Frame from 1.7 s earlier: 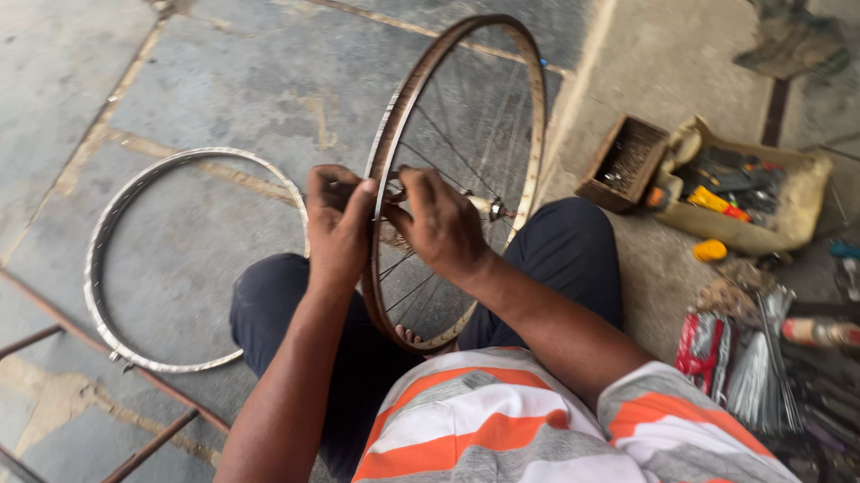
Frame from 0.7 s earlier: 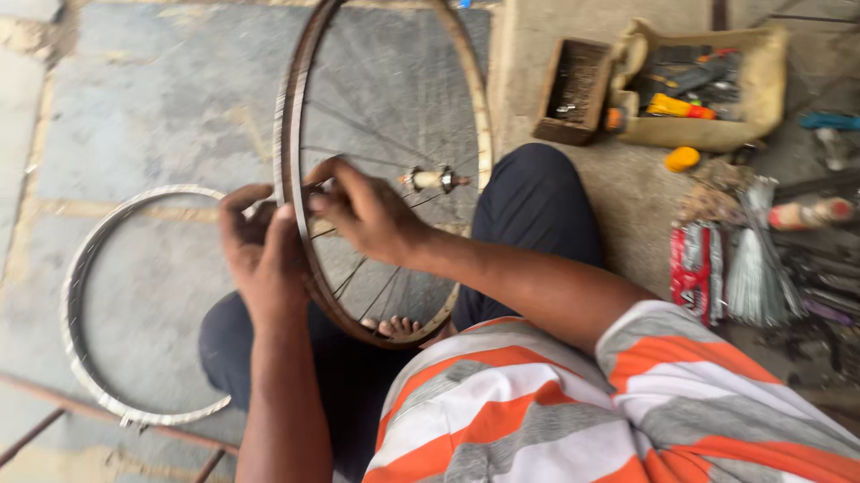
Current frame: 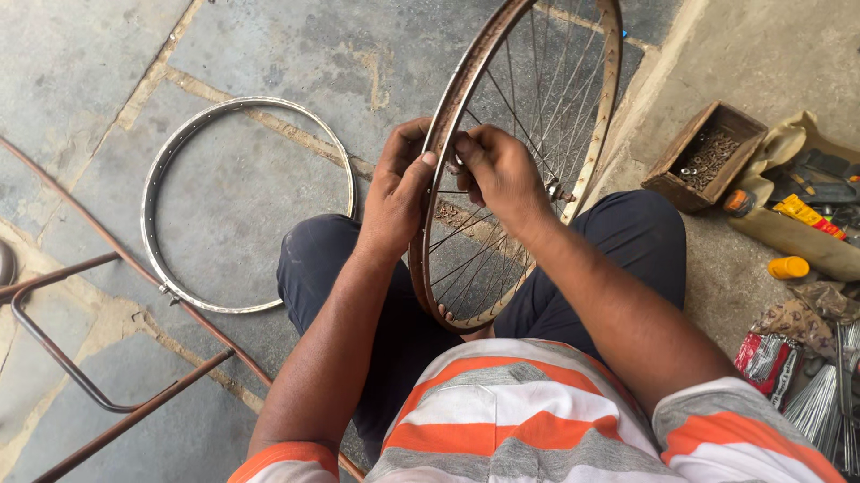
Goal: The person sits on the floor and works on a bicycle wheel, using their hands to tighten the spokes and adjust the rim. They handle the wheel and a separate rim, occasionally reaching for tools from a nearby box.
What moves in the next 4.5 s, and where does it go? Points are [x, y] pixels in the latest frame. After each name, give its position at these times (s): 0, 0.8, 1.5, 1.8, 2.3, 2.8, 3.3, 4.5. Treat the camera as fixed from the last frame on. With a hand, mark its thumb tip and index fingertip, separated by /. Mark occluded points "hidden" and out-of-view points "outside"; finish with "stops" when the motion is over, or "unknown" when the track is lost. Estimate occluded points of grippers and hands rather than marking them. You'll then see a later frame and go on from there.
round metal spoke wrench: [454, 161] [457, 172] [452, 165] [452, 156] [452, 157] [490, 102] [464, 119] [458, 130]
left hand: [433, 155]/[435, 124] [436, 161]/[422, 138] [423, 157]/[407, 147] [427, 157]/[419, 140] [421, 155]/[431, 142] [408, 128]/[402, 132] [402, 134]/[399, 138] [442, 112]/[446, 106]
right hand: [463, 141]/[460, 156] [474, 156]/[460, 171] [441, 186]/[460, 147] [454, 141]/[439, 156] [447, 186]/[461, 141] [492, 110]/[497, 97] [450, 138]/[468, 130] [468, 130]/[462, 122]

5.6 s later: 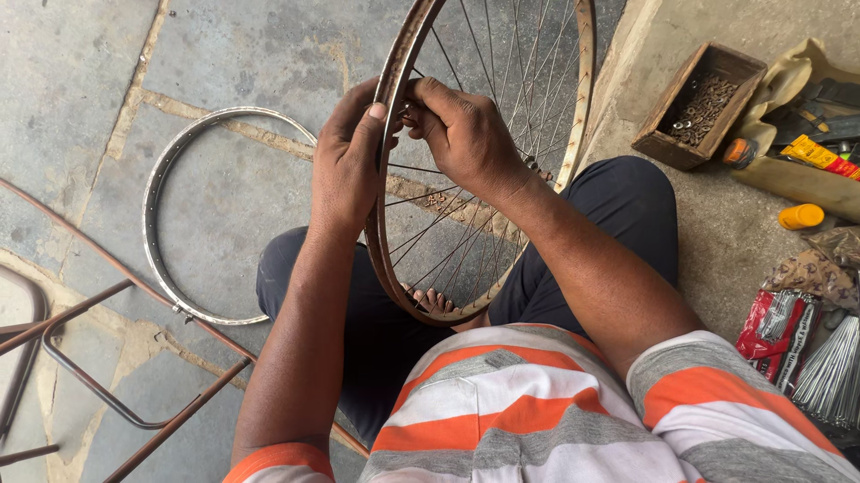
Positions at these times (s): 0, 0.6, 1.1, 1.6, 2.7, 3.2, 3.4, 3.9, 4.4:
round metal spoke wrench: [408, 113] [419, 110] [470, 102] [463, 106] [420, 120] [409, 116] [403, 119] stops
left hand: [380, 105]/[387, 81] [377, 105]/[389, 85] [368, 98]/[382, 85] [368, 98]/[381, 84] [374, 101]/[388, 85] [376, 107]/[389, 85] [374, 106]/[387, 84] [378, 117]/[382, 115] [370, 116]/[382, 115]
right hand: [410, 109]/[402, 98] [410, 131]/[414, 112] [451, 127]/[465, 102] [446, 134]/[459, 110] [416, 141]/[421, 122] [398, 133]/[414, 117] [398, 137]/[407, 121] [407, 112]/[400, 110] [406, 104]/[398, 112]

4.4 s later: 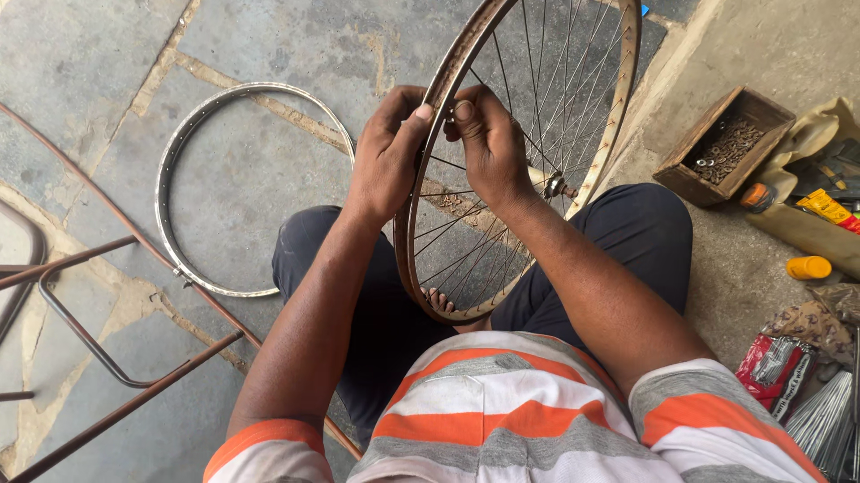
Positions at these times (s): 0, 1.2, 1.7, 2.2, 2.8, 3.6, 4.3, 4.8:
rusty spoked bicycle wheel: [519, 145] [504, 181] [502, 193] [506, 186] [505, 167] [510, 153] [513, 156] [514, 166]
round metal spoke wrench: [453, 118] [446, 144] [462, 148] [475, 137] [457, 136] [496, 93] [467, 97] [471, 119]
left hand: [425, 112]/[433, 113] [424, 118]/[428, 134] [428, 127]/[437, 98] [441, 123]/[448, 92] [426, 121]/[435, 88] [425, 118]/[428, 89] [425, 119]/[431, 88] [437, 113]/[445, 87]
right hand: [463, 106]/[448, 113] [431, 143]/[445, 127] [468, 106]/[456, 143] [472, 102]/[463, 125] [433, 134]/[449, 114] [497, 107]/[503, 104] [453, 108]/[470, 99] [474, 86]/[468, 124]

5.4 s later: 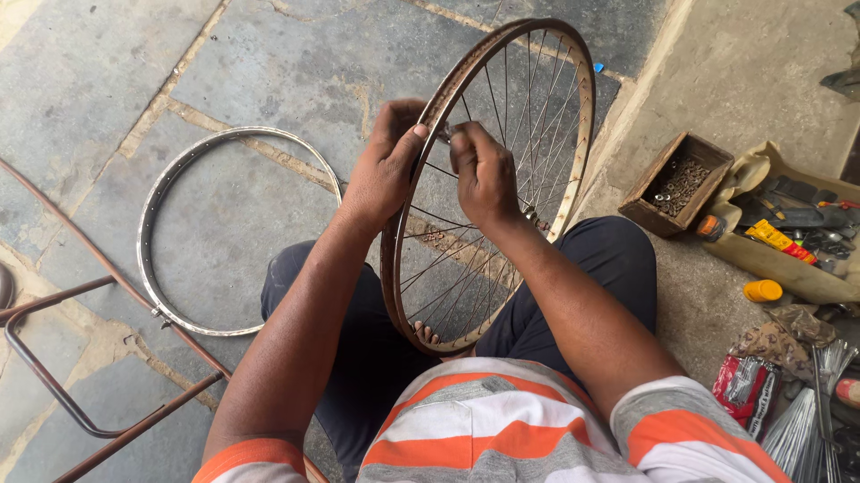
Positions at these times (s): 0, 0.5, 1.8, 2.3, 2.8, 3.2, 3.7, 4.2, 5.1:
rusty spoked bicycle wheel: [489, 188] [496, 190] hidden hidden hidden [507, 172] [520, 168] [530, 165] [528, 179]
round metal spoke wrench: [449, 133] [466, 148] hidden hidden hidden [465, 152] [466, 135] [469, 133] [480, 140]
left hand: [423, 124]/[424, 104] [444, 146]/[455, 107] unknown
right hand: [457, 128]/[446, 137] [465, 165]/[469, 159] unknown

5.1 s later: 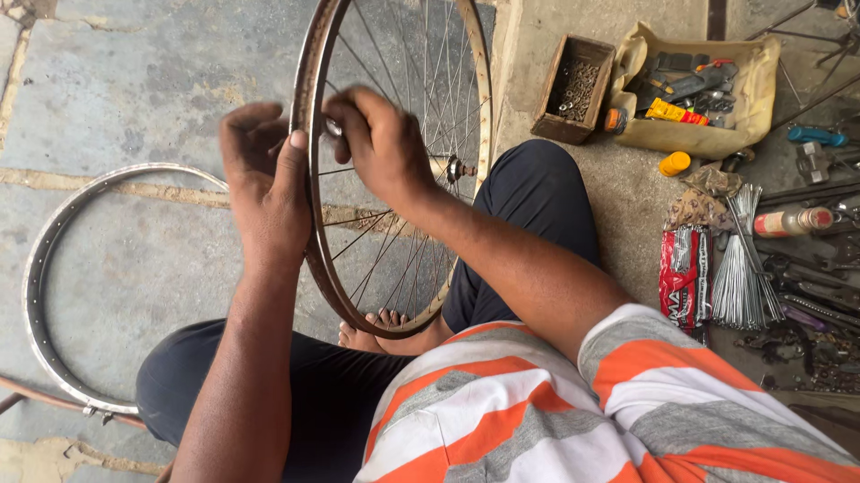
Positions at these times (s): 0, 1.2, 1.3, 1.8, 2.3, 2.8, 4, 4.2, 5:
rusty spoked bicycle wheel: [392, 154] [383, 156] [380, 169] [391, 178] [397, 173] [398, 190] [410, 182] [402, 198] [409, 201]
round metal spoke wrench: [332, 127] [354, 131] [349, 140] [357, 132] [363, 133] [362, 129] hidden hidden hidden
left hand: [296, 131]/[271, 104] [314, 141]/[292, 109] [316, 143]/[301, 114] [323, 135]/[306, 97] [328, 130]/[302, 96] [340, 122]/[323, 109] [344, 130]/[331, 112] [345, 111]/[333, 90] [338, 101]/[332, 89]
right hand: [330, 108]/[328, 110] [350, 110]/[350, 116] [353, 122]/[356, 120] [343, 110]/[349, 128] [347, 115]/[354, 132] [355, 130]/[371, 125] [359, 106]/[364, 126] [352, 139]/[354, 118] [395, 82]/[391, 104]

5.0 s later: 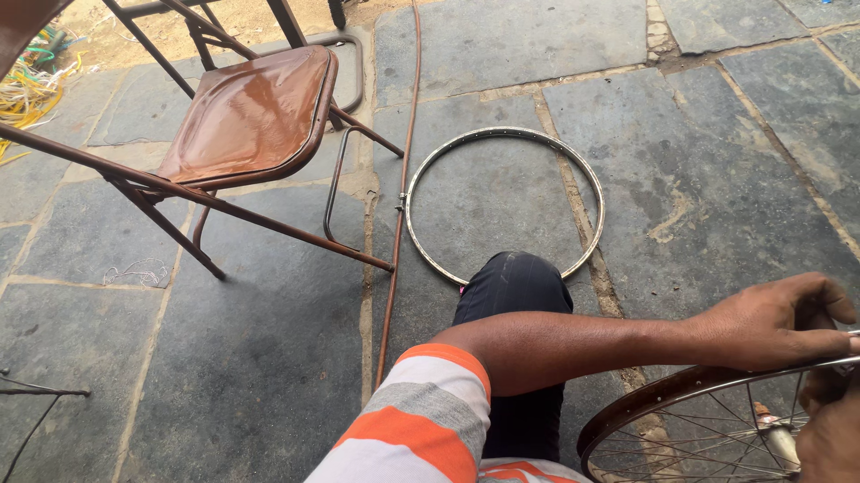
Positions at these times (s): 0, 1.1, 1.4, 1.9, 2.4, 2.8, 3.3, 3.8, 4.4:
rusty spoked bicycle wheel: [739, 432] [729, 439] [720, 430] [775, 440] [840, 412] [855, 414] outside outside outside
round metal spoke wrench: hidden hidden hidden hidden [827, 355] [857, 361] [821, 352] [830, 334] [786, 314]
left hand: [846, 346]/[831, 326] [847, 348]/[826, 327] [826, 335]/[839, 302] outside [827, 337]/[847, 314] [837, 336]/[825, 311] [834, 334]/outside [825, 318]/[835, 296] [823, 322]/[858, 307]
right hand: outside/[819, 378] [815, 371]/[804, 374] [800, 354]/[798, 368] [854, 387]/[842, 384] outside/[816, 363] [842, 361]/outside [834, 335]/[815, 355] [792, 335]/[850, 339] [821, 311]/[773, 296]

